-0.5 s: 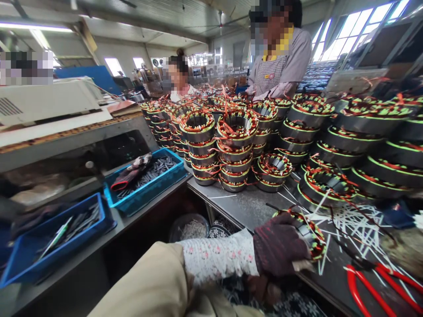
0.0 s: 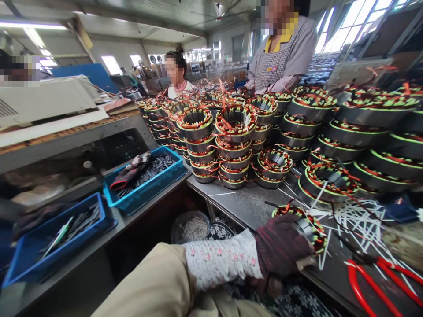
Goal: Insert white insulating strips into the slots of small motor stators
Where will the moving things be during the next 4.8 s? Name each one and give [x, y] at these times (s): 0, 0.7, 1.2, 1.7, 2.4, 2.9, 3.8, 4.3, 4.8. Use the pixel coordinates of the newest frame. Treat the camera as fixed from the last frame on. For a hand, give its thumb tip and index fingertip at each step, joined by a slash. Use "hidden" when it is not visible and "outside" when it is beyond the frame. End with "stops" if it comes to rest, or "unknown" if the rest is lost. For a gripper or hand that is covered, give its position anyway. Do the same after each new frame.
copper-wound motor stator: [301, 232] [316, 234] [320, 234] [320, 236] [316, 233] [312, 231] [318, 237] [305, 236] [305, 235]
red-handled scissors: [373, 273] [373, 273] [373, 273] [373, 273] [373, 273] [373, 273] [373, 273] [377, 294] [375, 297]
white insulating strip: hidden [317, 251] [323, 273] [318, 263] [322, 263] [319, 260] [347, 275] hidden hidden
left hand: [314, 270]/[310, 253] [322, 278]/[312, 252] [312, 261]/[330, 233] [312, 261]/[326, 233] [317, 254]/[325, 254] [316, 259]/[324, 257] [315, 267]/[310, 249] [304, 273]/[293, 248] [303, 272]/[293, 249]

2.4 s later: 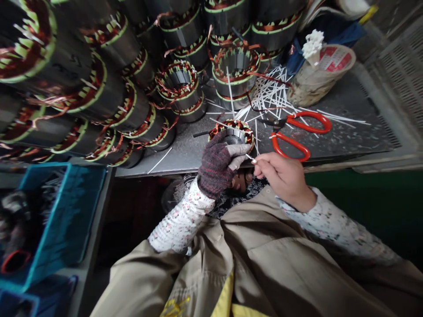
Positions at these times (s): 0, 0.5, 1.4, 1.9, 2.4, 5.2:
copper-wound motor stator: [231, 140] [229, 140] [237, 141] [232, 147] [232, 145] [163, 59]
copper-wound motor stator: [235, 70] [235, 70] [235, 70] [235, 70] [235, 70] [223, 137]
red-handled scissors: [290, 129] [290, 129] [290, 129] [291, 145] [288, 150] [285, 131]
white insulating strip: [251, 158] [247, 158] [267, 153] hidden hidden hidden
left hand: [246, 154]/[251, 148] [248, 157]/[252, 151] [249, 163]/[241, 153] [246, 173]/[235, 160] [245, 172]/[235, 161] [250, 149]/[238, 145]
right hand: [257, 159]/[253, 168] [251, 160]/[264, 174] [256, 140]/[265, 140] [283, 145]/[276, 131] [279, 149]/[269, 138] [304, 108]/[301, 110]

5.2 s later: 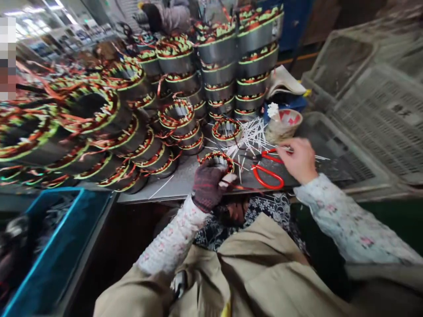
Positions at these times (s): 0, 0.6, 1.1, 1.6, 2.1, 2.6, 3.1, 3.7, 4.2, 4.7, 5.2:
copper-wound motor stator: [216, 167] [216, 168] [218, 169] [218, 171] [217, 171] [217, 171] [216, 170] [220, 171] [220, 171] [225, 170] [226, 171]
white insulating strip: [286, 150] [271, 135] [243, 186] [236, 179] [233, 178] [240, 172] [246, 181] [242, 180] hidden hidden hidden
left hand: [237, 177]/[229, 174] [236, 191]/[231, 175] [233, 180]/[233, 176] [230, 177]/[222, 156] [232, 177]/[234, 171] [233, 180]/[231, 164] [234, 179]/[219, 155] [237, 181]/[223, 158] [230, 188]/[225, 165] [227, 174]/[221, 178] [236, 184]/[235, 182]
right hand: [276, 147]/[275, 148] [253, 158]/[253, 158] [257, 205]/[253, 211] [236, 177]/[236, 182] [231, 176]/[237, 184] [236, 172]/[240, 185] [260, 176]/[260, 178] [246, 167]/[258, 181] [228, 187]/[228, 182] [237, 181]/[239, 181] [276, 120]/[277, 121]

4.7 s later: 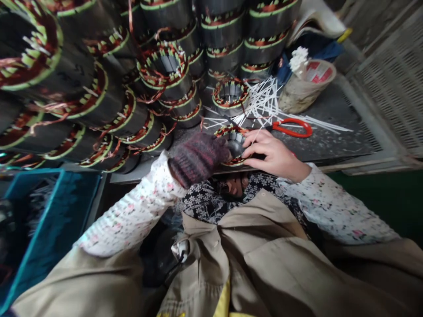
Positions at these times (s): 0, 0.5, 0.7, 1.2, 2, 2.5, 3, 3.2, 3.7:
white insulating strip: hidden hidden [298, 69] [267, 150] [248, 159] [246, 159] [247, 159] [243, 161] [259, 160]
left hand: [233, 150]/[225, 155] [243, 162]/[241, 159] [244, 162]/[242, 157] [246, 160]/[243, 135] [243, 156]/[248, 150] [242, 158]/[248, 150] [243, 159]/[249, 152] [242, 159]/[248, 151] [248, 160]/[245, 159]
right hand: [244, 159]/[247, 159] [299, 77]/[300, 79] [293, 74]/[299, 75] [281, 187]/[275, 192] [252, 160]/[252, 171] [251, 159]/[252, 165] [247, 156]/[252, 163] [247, 163]/[256, 176] [272, 147]/[286, 169]

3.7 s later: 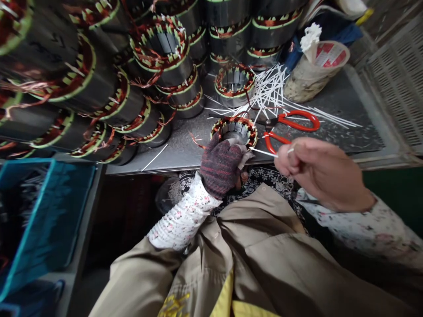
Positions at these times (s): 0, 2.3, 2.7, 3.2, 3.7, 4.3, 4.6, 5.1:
white insulating strip: [266, 152] [249, 80] stops
white insulating strip: hidden [272, 147] [264, 164] [264, 156] [253, 152] [263, 148] [266, 152] hidden
left hand: [250, 153]/[247, 152] [251, 154]/[248, 126] [251, 154]/[248, 126] [248, 148]/[247, 123] [250, 148]/[253, 143] [252, 152]/[248, 145] [253, 153]/[244, 156] [254, 160]/[248, 143]
right hand: [280, 138]/[293, 163] [291, 184]/[277, 178] [287, 192]/[278, 198] [257, 156]/[253, 158] [258, 151]/[254, 160] [270, 153]/[269, 168] [284, 135]/[290, 157] [278, 141]/[278, 128]

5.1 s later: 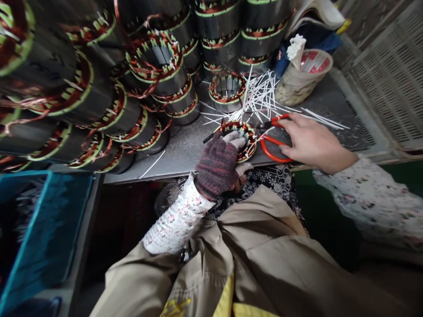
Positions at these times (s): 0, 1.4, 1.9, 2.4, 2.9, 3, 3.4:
copper-wound motor stator: [236, 142] [230, 146] [228, 146] [191, 95] [141, 28] [140, 21] [141, 17]
red-handled scissors: [274, 134] [273, 161] [282, 133] [284, 132] [288, 132] [289, 129] [292, 131]
left hand: [250, 164]/[244, 147] [239, 173]/[231, 156] [248, 168]/[233, 159] unknown
right hand: [273, 143]/[271, 132] [270, 163]/[260, 152] [281, 133]/[282, 123] [281, 134]/[279, 130] stops

